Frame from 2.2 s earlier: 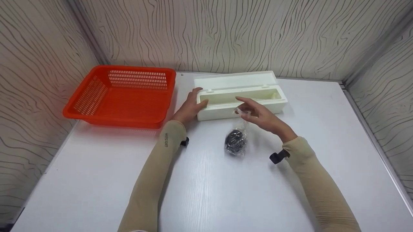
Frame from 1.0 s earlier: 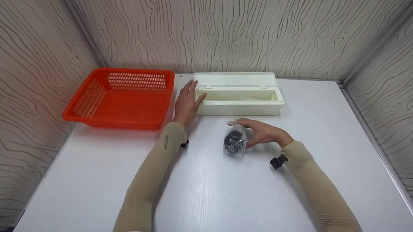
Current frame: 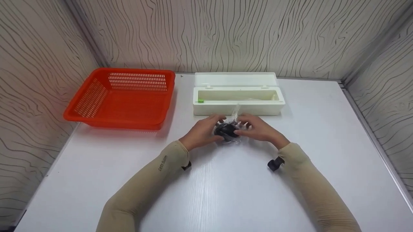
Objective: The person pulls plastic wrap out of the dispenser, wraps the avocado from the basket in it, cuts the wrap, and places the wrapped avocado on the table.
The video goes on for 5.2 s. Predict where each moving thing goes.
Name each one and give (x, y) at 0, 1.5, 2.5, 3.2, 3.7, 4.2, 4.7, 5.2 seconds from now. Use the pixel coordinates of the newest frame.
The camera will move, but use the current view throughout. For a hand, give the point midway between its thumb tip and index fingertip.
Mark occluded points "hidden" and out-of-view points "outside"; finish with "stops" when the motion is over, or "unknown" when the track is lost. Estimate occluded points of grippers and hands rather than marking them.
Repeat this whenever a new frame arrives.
plastic-wrapped avocado: (227, 131) (229, 125) stops
right hand: (239, 135) (240, 132) (238, 128) (240, 128) (241, 127) (241, 125) stops

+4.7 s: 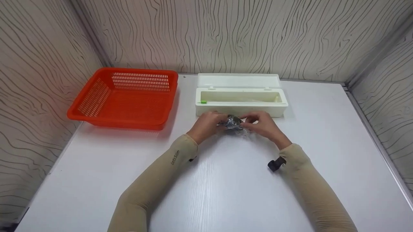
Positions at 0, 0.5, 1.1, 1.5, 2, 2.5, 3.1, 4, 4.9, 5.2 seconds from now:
left hand: (231, 132) (232, 129) (235, 129) (234, 130) (237, 129) (238, 126) (241, 127) (238, 125) (237, 135) (241, 131)

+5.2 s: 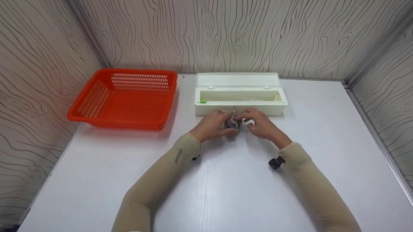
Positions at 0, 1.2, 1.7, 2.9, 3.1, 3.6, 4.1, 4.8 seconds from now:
right hand: (248, 127) (247, 132) (246, 130) (242, 128) (241, 126) stops

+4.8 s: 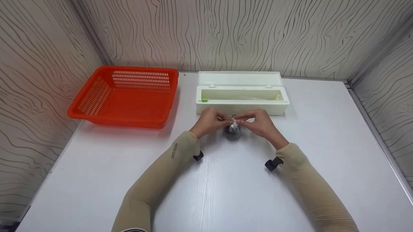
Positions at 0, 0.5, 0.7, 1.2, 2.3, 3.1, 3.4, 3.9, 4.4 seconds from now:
left hand: (237, 128) (237, 128) (237, 131) (240, 132) (241, 132) (239, 118) (228, 104) (222, 102) (222, 103)
right hand: (241, 125) (241, 124) (241, 125) (242, 126) (242, 123) (243, 124) (242, 122) (232, 133) (232, 134)

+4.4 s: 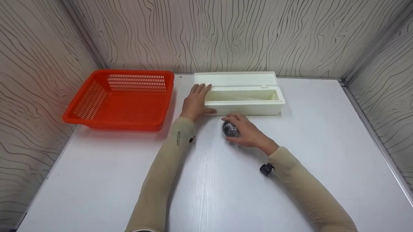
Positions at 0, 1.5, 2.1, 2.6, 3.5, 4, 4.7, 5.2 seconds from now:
plastic-wrapped avocado: (231, 129) (239, 126) (263, 107) (287, 95) (309, 92) (310, 100) (309, 106) (309, 106)
right hand: (229, 134) (237, 132) (261, 111) (284, 99) (308, 95) (309, 102) (309, 109) (308, 109)

